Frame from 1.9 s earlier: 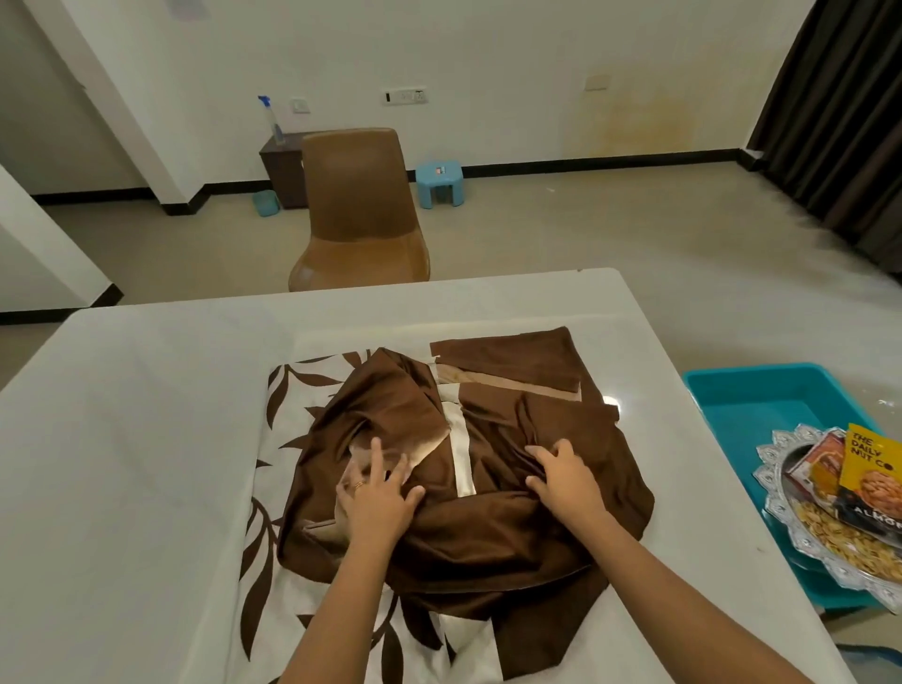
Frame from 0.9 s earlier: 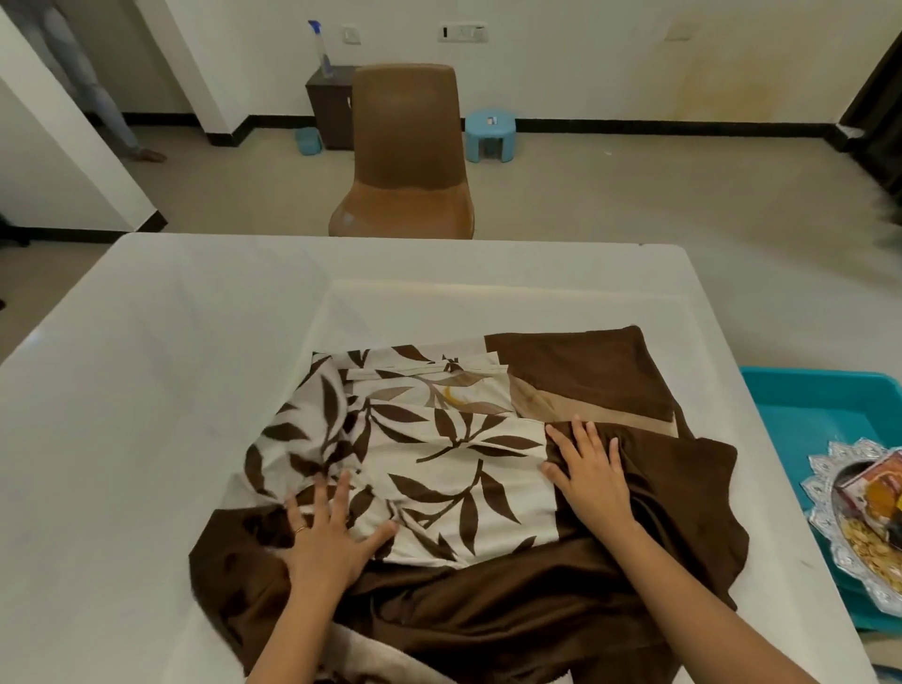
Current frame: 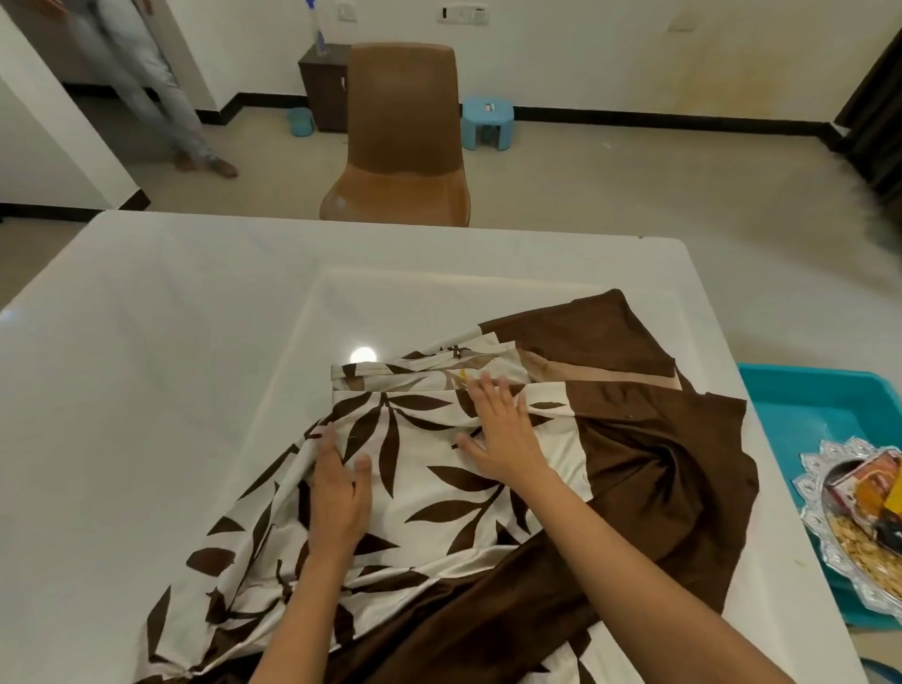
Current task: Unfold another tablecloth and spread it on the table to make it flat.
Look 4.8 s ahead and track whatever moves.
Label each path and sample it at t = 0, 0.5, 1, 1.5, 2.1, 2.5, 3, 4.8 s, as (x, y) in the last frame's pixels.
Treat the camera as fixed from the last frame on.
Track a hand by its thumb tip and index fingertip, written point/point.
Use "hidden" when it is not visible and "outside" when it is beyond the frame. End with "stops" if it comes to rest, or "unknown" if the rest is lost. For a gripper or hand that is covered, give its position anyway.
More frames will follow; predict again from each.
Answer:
brown and white leaf-patterned tablecloth: (458, 515) (424, 473) (433, 470) (447, 472) (440, 445) (432, 425) (402, 424) (426, 456)
left hand: (365, 450)/(334, 422) (288, 443)/(242, 431) (435, 432)/(401, 392) (357, 395)/(309, 385) (422, 380)/(382, 349) (468, 425)/(432, 394) (491, 402)/(456, 369) (600, 395)/(593, 387)
right hand: (463, 432)/(474, 382) (726, 473)/(738, 478) (467, 405)/(496, 370) (724, 486)/(742, 495) (635, 407)/(654, 396) (649, 450)/(671, 434) (639, 494)/(660, 514) (695, 546)/(613, 531)

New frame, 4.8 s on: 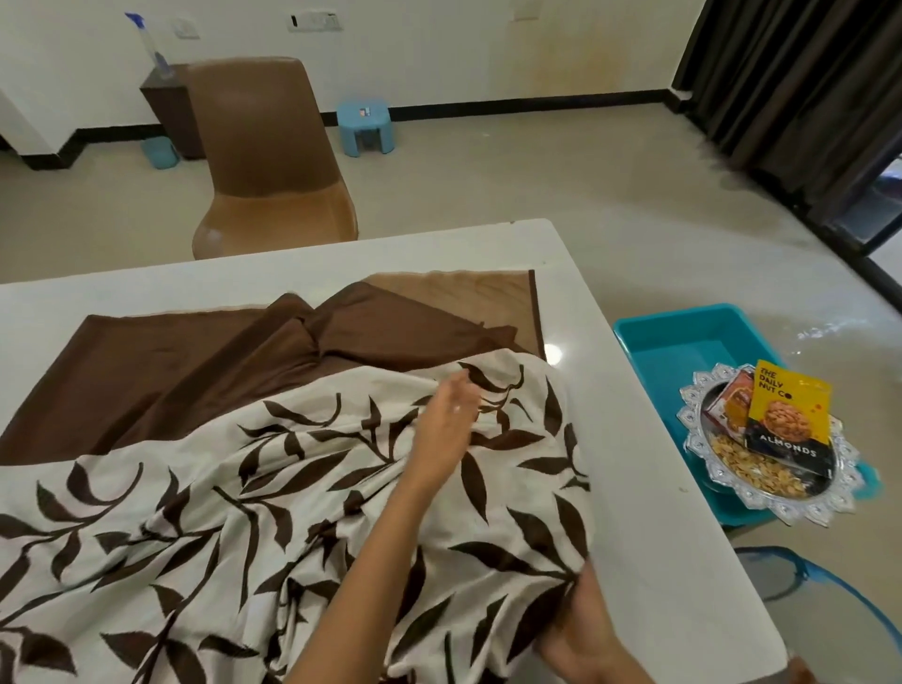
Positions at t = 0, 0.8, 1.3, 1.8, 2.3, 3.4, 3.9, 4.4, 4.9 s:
brown and white leaf-patterned tablecloth: (310, 494) (300, 517) (284, 491) (361, 473) (318, 442) (318, 418) (301, 417) (381, 401) (405, 424)
left hand: (468, 389)/(470, 381) (458, 600)/(439, 550) (395, 301)/(394, 305) (540, 598)/(468, 511) (272, 525)/(233, 470) (274, 506)/(285, 482) (308, 561)/(282, 496) (9, 660)/outside (313, 542)/(294, 534)
right hand: (579, 506)/(512, 513) (580, 468)/(599, 452) (706, 215)/(701, 235) (567, 429)/(588, 394) (562, 436)/(568, 400) (463, 499)/(460, 472) (508, 332)/(499, 355) (696, 391)/(706, 405) (481, 475)/(516, 415)

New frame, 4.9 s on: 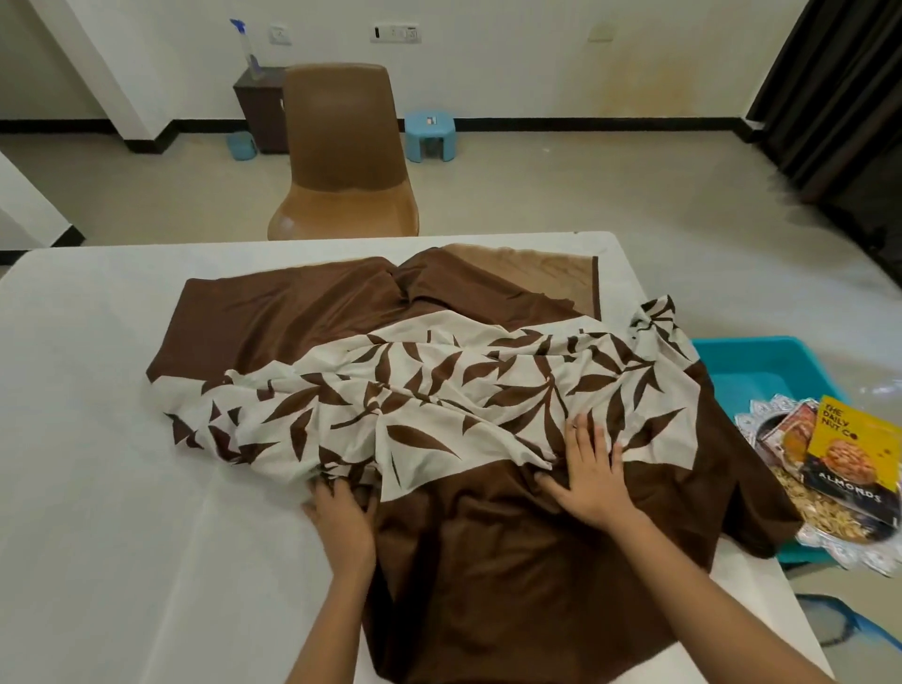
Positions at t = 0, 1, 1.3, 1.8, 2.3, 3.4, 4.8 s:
brown and white leaf-patterned tablecloth: (465, 409) (479, 431) (473, 423) (434, 395) (478, 390) (493, 351) (469, 462)
left hand: (369, 507)/(353, 497) (389, 393)/(346, 371) (398, 395)/(358, 369) unknown
right hand: (536, 466)/(572, 415) (638, 446)/(686, 423) (613, 393)/(648, 370) (459, 341)/(480, 315) (561, 337)/(599, 325) (539, 268)/(551, 252) (433, 514)/(457, 446)

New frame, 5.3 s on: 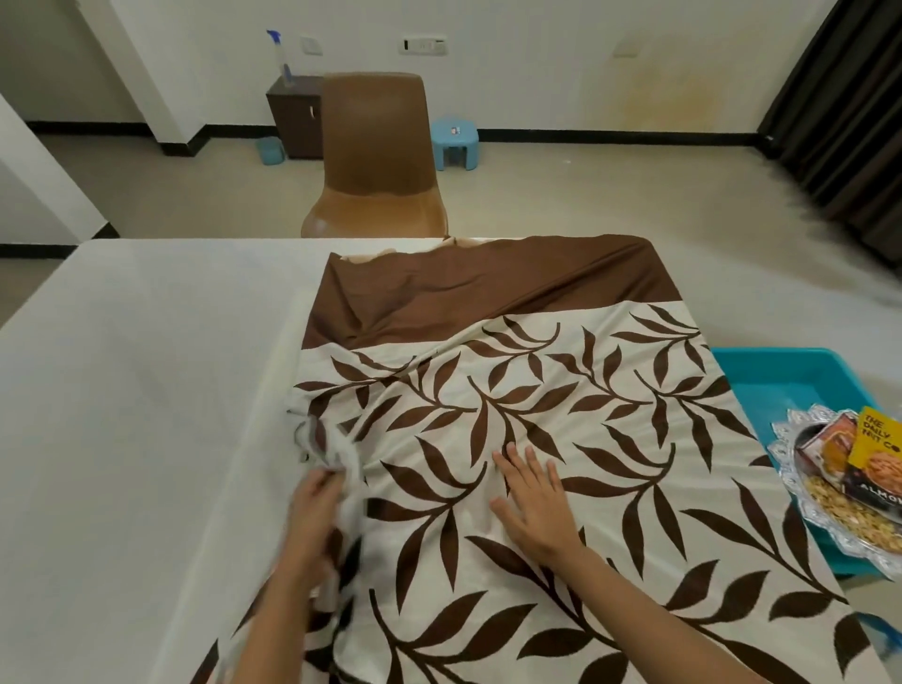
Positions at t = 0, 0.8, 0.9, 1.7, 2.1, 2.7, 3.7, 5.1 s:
brown and white leaf-patterned tablecloth: (521, 458) (557, 483) (552, 488) (414, 500) (351, 493) (356, 489) (307, 466) (259, 449)
left hand: (359, 470)/(371, 473) (398, 492)/(379, 451) (357, 490)/(335, 455) (243, 496)/(220, 447) (104, 469)/(83, 471) (193, 494)/(164, 453) (163, 426)/(146, 398) (149, 425)/(159, 427)
right hand: (494, 486)/(497, 446) (494, 493)/(521, 436) (497, 502)/(528, 443) (367, 499)/(407, 453) (352, 509)/(397, 456) (357, 506)/(399, 454) (353, 479)/(411, 455) (145, 435)/(201, 406)

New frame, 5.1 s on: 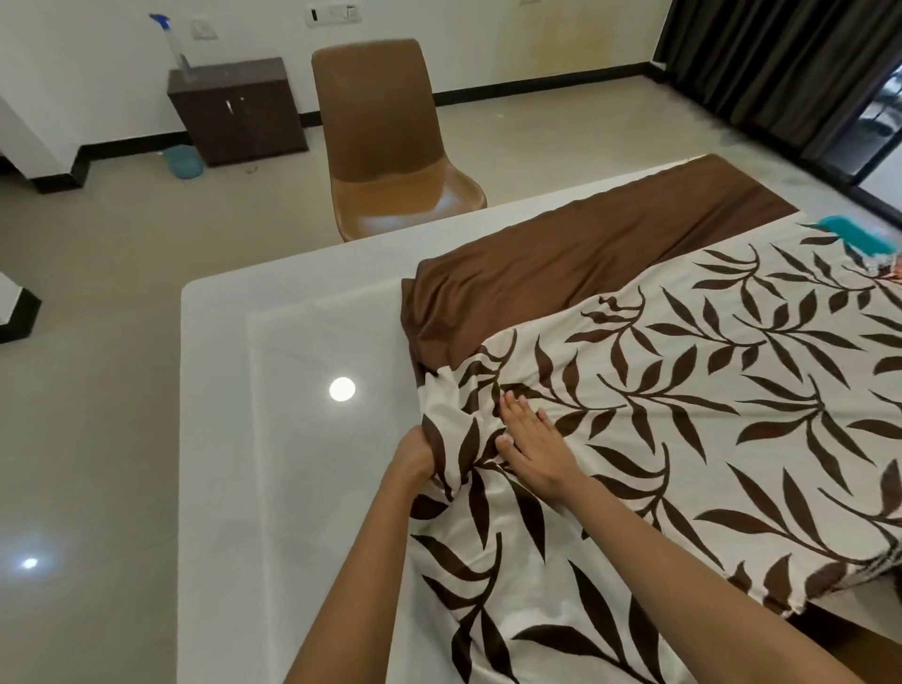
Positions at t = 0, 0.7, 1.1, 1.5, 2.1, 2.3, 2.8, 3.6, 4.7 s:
brown and white leaf-patterned tablecloth: (627, 402) (539, 413) (509, 417) (511, 431) (534, 527) (514, 525) (437, 487) (431, 449) (409, 459)
left hand: (456, 433)/(443, 438) (150, 462)/(123, 482) (304, 518)/(272, 491) (249, 554)/(221, 514) outside/(200, 669) (296, 631)/(199, 609) (255, 511)/(190, 480) (259, 435)/(201, 407) (268, 483)/(303, 427)
right hand: (495, 434)/(501, 396) (463, 447)/(475, 399) (448, 442)/(466, 397) (402, 499)/(408, 444) outside/(375, 623) (378, 662)/(362, 586) (334, 555)/(327, 494) (324, 483)/(326, 433) (296, 533)/(355, 529)

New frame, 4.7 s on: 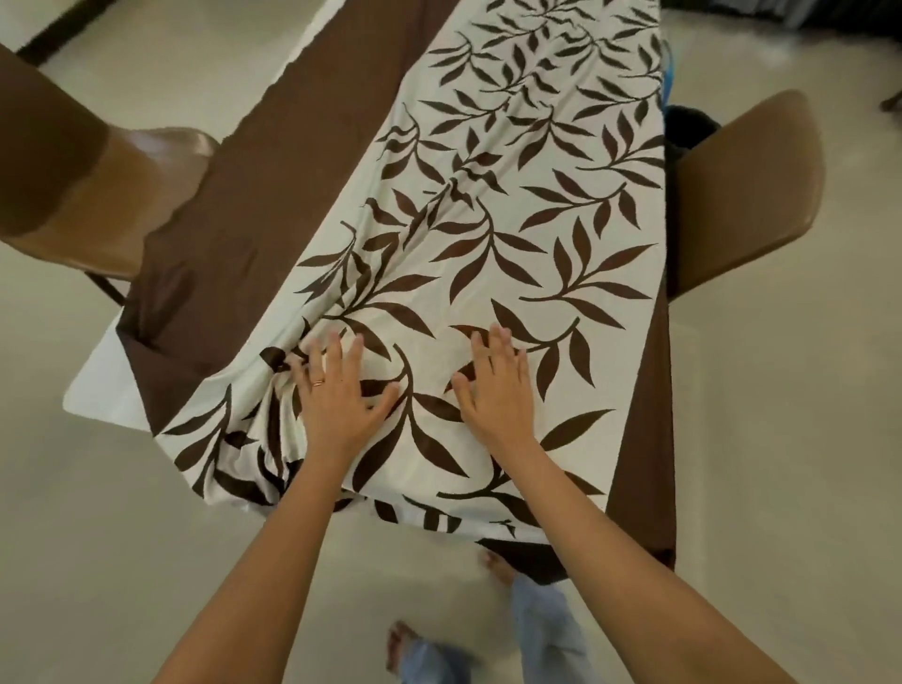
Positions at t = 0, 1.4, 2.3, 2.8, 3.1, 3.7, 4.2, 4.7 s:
brown and white leaf-patterned tablecloth: (472, 254) (398, 202) (335, 214) (293, 217) (302, 228) (370, 228) (405, 216) (426, 207)
left hand: (399, 387)/(367, 343) (203, 304)/(199, 275) (114, 346)/(143, 376) outside/(44, 342) outside (205, 380)/(221, 335) (308, 312)/(311, 266) (350, 276)/(343, 237)
right hand: (458, 377)/(482, 338) (294, 350)/(337, 313) (213, 380)/(252, 335) (200, 389)/(256, 342) (204, 397)/(263, 350) (357, 398)/(422, 369) (500, 357)/(556, 355) (534, 311)/(590, 305)

